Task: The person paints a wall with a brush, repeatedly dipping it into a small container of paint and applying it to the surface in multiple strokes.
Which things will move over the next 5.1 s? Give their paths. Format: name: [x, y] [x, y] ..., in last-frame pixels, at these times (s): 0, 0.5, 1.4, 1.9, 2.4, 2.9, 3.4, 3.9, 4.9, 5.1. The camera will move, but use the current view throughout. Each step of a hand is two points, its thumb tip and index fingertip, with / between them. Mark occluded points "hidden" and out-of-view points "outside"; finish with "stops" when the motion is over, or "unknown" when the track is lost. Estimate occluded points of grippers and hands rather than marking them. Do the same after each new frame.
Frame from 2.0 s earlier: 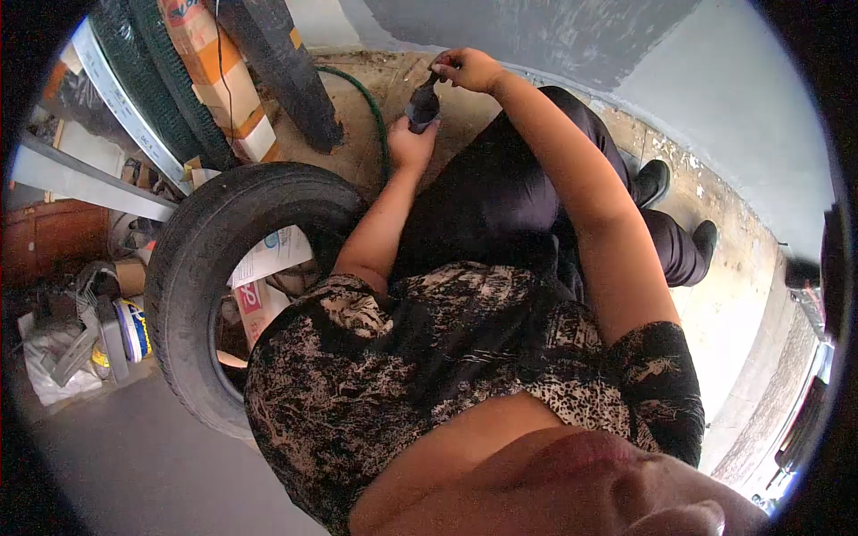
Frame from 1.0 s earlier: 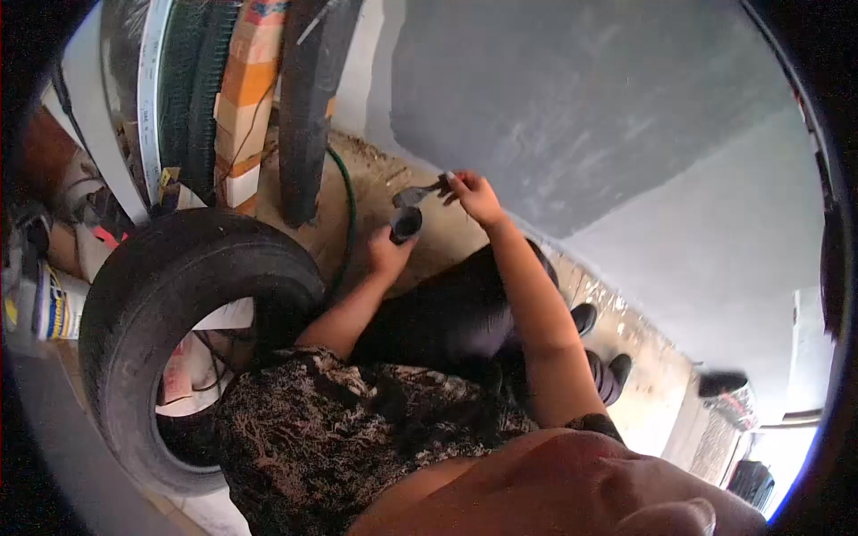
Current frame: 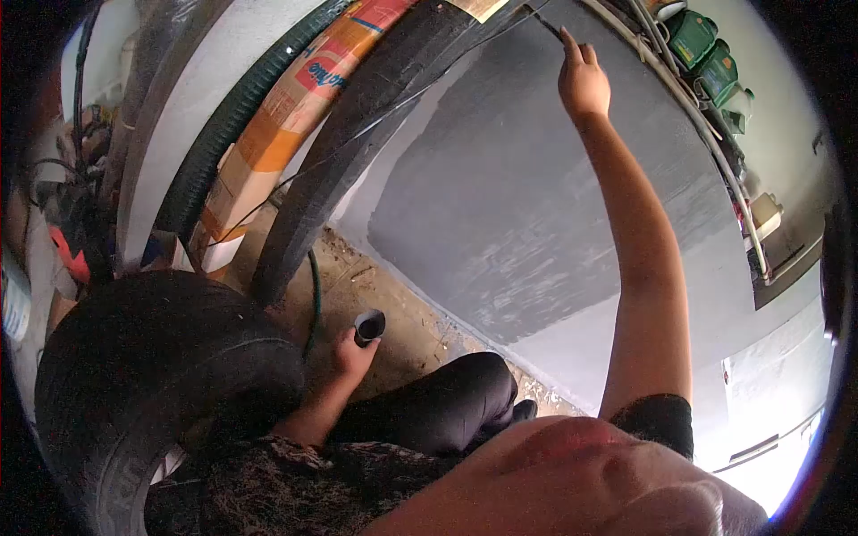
paintbrush with black and red handle: [547, 25] [532, 25] [547, 23] [522, 34] [522, 41] [496, 61] [474, 80] [463, 86] [471, 103] [462, 104]
right hand: [570, 58]/[564, 31] [546, 50]/[531, 21] [555, 43]/[554, 26] [543, 64]/[524, 36] [545, 72]/[525, 42] [523, 90]/[502, 61] [504, 107]/[480, 83] [488, 112]/[468, 87] [492, 135]/[476, 110] [495, 131]/[471, 106]

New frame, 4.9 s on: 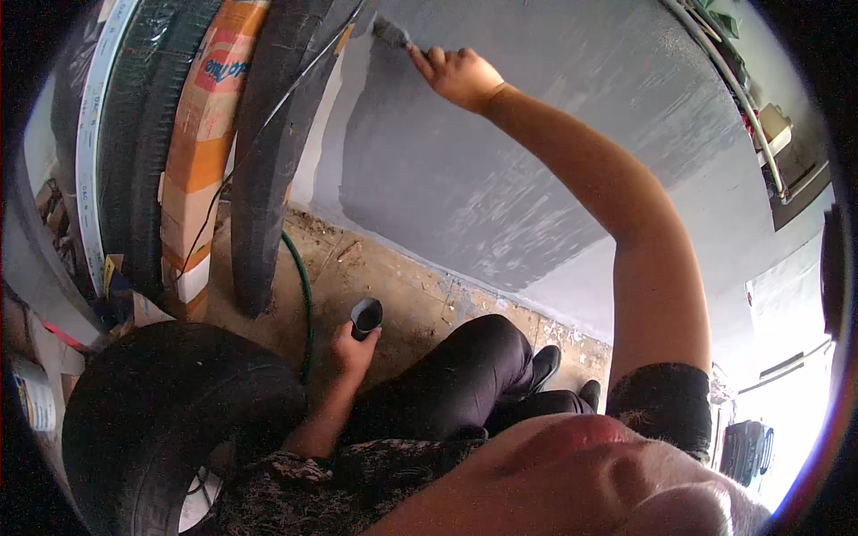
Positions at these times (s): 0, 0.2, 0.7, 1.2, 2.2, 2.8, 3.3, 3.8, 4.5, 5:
paintbrush with black and red handle: [404, 42] [391, 45] [377, 74] [373, 60] [371, 73] [392, 74] [385, 74] [367, 102] [359, 117] [373, 139]
right hand: [440, 71]/[411, 46] [441, 65]/[402, 44] [412, 96]/[382, 79] [412, 83]/[380, 65] [403, 101]/[375, 81] [424, 105]/[398, 80] [417, 104]/[392, 78] [401, 127]/[374, 106] [394, 144]/[368, 123] [390, 143]/[387, 144]

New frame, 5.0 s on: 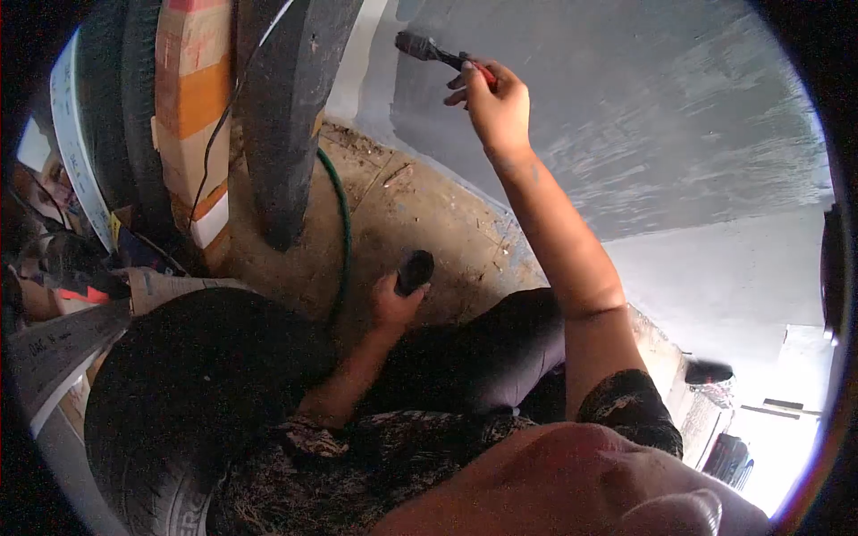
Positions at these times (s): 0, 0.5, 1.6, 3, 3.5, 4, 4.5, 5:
paintbrush with black and red handle: [442, 56] outside [391, 63] [376, 77] [393, 77] [395, 123] [574, 219] [574, 240]
small black paint cup: [414, 272] [417, 272] [416, 272] [414, 271] [415, 270] [412, 270] [446, 237] [560, 197]
left hand: [424, 286]/[403, 280] [428, 288]/[406, 277] [426, 285]/[405, 278] [423, 285]/[403, 275] [424, 283]/[404, 275] [420, 285]/[399, 273] [460, 257]/[437, 243] [565, 221]/[554, 209]
right hand: [467, 64]/[462, 65] [443, 21]/outside [401, 98]/[386, 81] [380, 103]/[368, 90] [395, 104]/[385, 91] [412, 144]/[405, 131] [593, 233]/[588, 221] [589, 247]/[578, 244]

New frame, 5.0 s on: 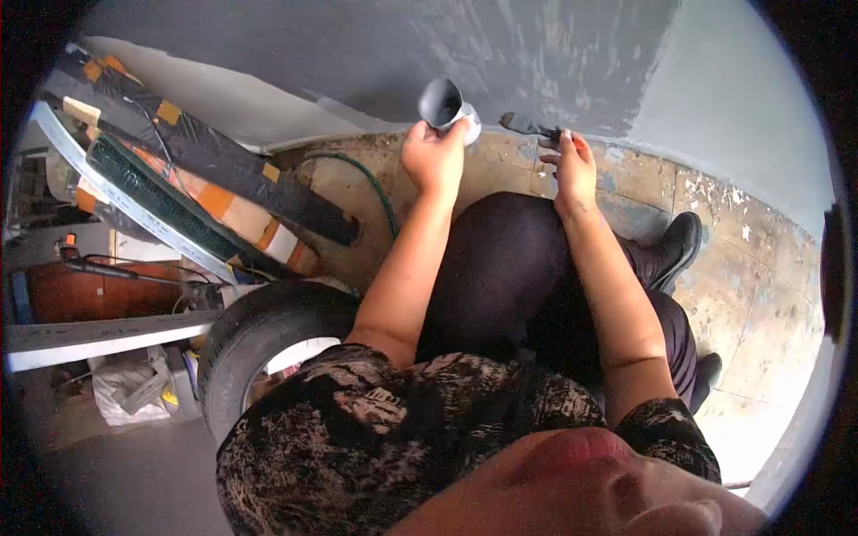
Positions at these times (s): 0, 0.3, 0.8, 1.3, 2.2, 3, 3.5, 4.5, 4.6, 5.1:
paintbrush with black and red handle: [539, 130] [530, 133] [527, 131] [529, 131] [527, 130] [529, 131] [517, 113] [507, 131] stops
small black paint cup: [440, 105] [444, 109] [457, 116] [459, 117] [462, 117] [462, 115] [486, 132] stops
left hand: [465, 122]/[449, 119] [467, 124]/[450, 121] [474, 133]/[459, 127] [479, 134]/[462, 126] [479, 135]/[461, 127] [480, 134]/[462, 128] [494, 148]/[472, 132] stops
right hand: [562, 129]/[554, 131] [558, 132]/[549, 137] [555, 129]/[547, 132] [555, 129]/[547, 130] [552, 130]/[545, 133] [553, 129]/[546, 133] [537, 121]/[538, 112] [508, 136]/[512, 126] stops

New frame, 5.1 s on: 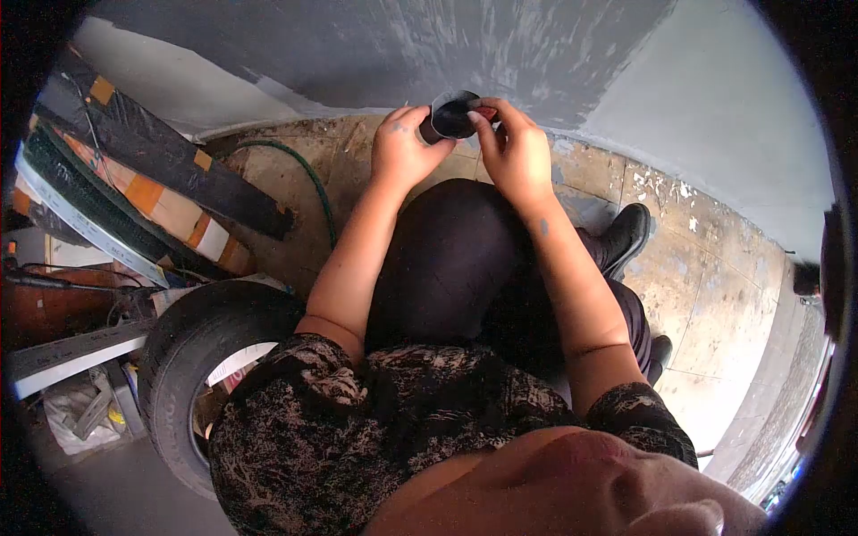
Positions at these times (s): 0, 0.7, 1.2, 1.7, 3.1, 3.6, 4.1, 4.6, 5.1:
paintbrush with black and red handle: [477, 114] [480, 105] [478, 106] [474, 109] [230, 96] [259, 111] [267, 108] [237, 107] [270, 108]
small black paint cup: [449, 118] [435, 110] [435, 110] [437, 110] [423, 118] hidden hidden hidden hidden
left hand: [453, 138]/[435, 114] [445, 133]/[420, 115] [445, 133]/[421, 115] [445, 131]/[423, 115] [423, 134]/[413, 126] [424, 112]/[420, 112] [423, 114]/[425, 111] [415, 113]/[421, 115] [431, 118]/[434, 119]
right hand: [476, 119]/[480, 109] [514, 99]/[511, 106] [509, 100]/[507, 108] [498, 103]/[499, 112] [253, 108]/[237, 110] [278, 123]/[265, 121] [282, 124]/[271, 123] [252, 119]/[240, 116] [283, 124]/[275, 120]

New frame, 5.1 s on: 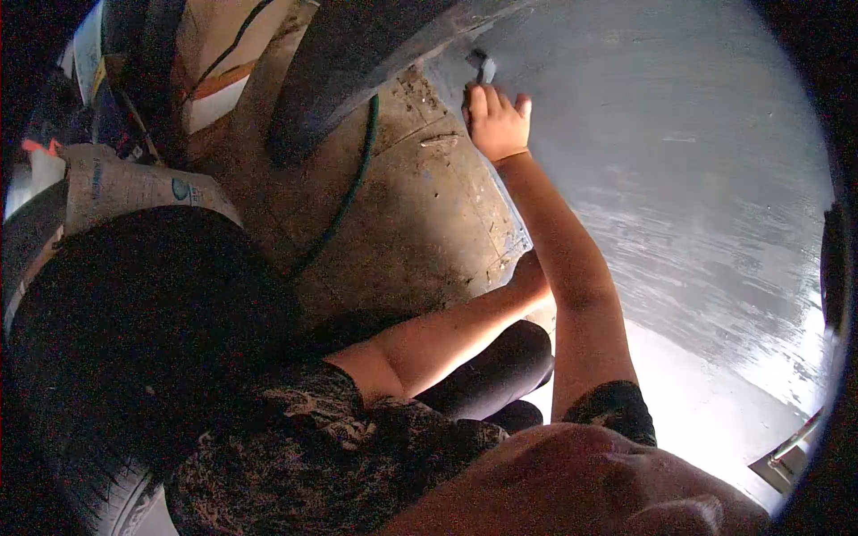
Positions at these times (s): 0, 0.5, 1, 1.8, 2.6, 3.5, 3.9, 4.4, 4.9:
paintbrush with black and red handle: [484, 76] [488, 51] [454, 64] [454, 67] [446, 82] [455, 91] [448, 98] stops
left hand: [569, 277]/[559, 266] [567, 272]/[557, 265] [561, 256]/[564, 252] unknown
right hand: [470, 103]/[471, 90] [474, 87]/[474, 63] [444, 92]/[436, 76] [446, 94]/[441, 81] [437, 108]/[433, 96] [443, 118]/[442, 108] [436, 125]/[433, 112] stops

